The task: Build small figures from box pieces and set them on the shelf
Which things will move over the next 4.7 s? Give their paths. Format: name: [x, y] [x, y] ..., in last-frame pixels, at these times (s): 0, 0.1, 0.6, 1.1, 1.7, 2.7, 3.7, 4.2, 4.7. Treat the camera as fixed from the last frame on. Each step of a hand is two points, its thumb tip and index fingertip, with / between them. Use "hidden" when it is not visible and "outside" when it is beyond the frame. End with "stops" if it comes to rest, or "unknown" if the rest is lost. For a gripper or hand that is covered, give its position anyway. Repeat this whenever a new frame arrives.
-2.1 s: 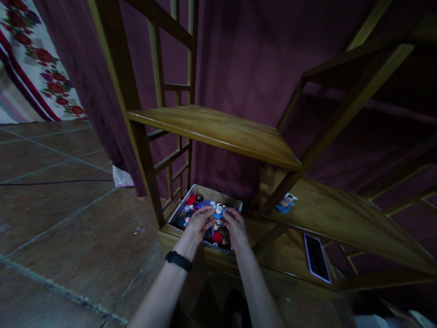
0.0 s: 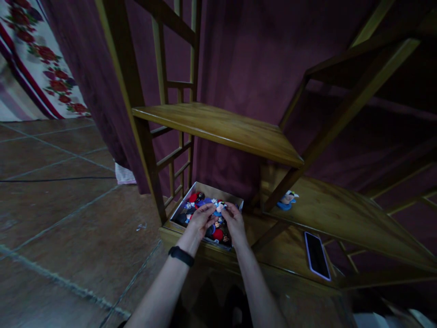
right hand: [223, 209]/[223, 203] [223, 209]/[223, 203] [228, 208]/[227, 203] [226, 210]/[226, 205] [225, 212]/[223, 206] [224, 209]/[225, 202] [227, 207]/[226, 206] [226, 210]/[225, 212] [224, 210]/[224, 208]

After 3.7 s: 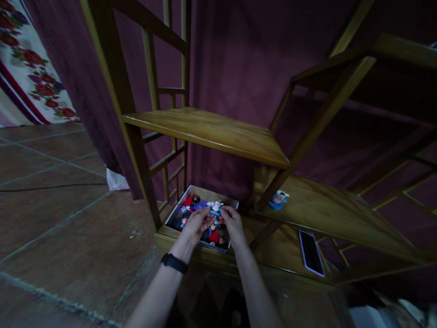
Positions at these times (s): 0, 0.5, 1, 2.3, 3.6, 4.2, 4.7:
small blue figurine with round base: [216, 209] [214, 213] [214, 212] [227, 255] [221, 293] stops
left hand: [212, 208]/[211, 210] [211, 206]/[209, 218] [210, 211]/[210, 208] [224, 256]/[222, 249] [223, 294]/[217, 284] [227, 298]/[223, 287] [226, 292]/[224, 285]
right hand: [221, 210]/[220, 208] [220, 213]/[220, 215] [219, 212]/[219, 211] [230, 259]/[230, 249] [225, 302]/[225, 287] [226, 305]/[223, 286] [229, 303]/[226, 285]

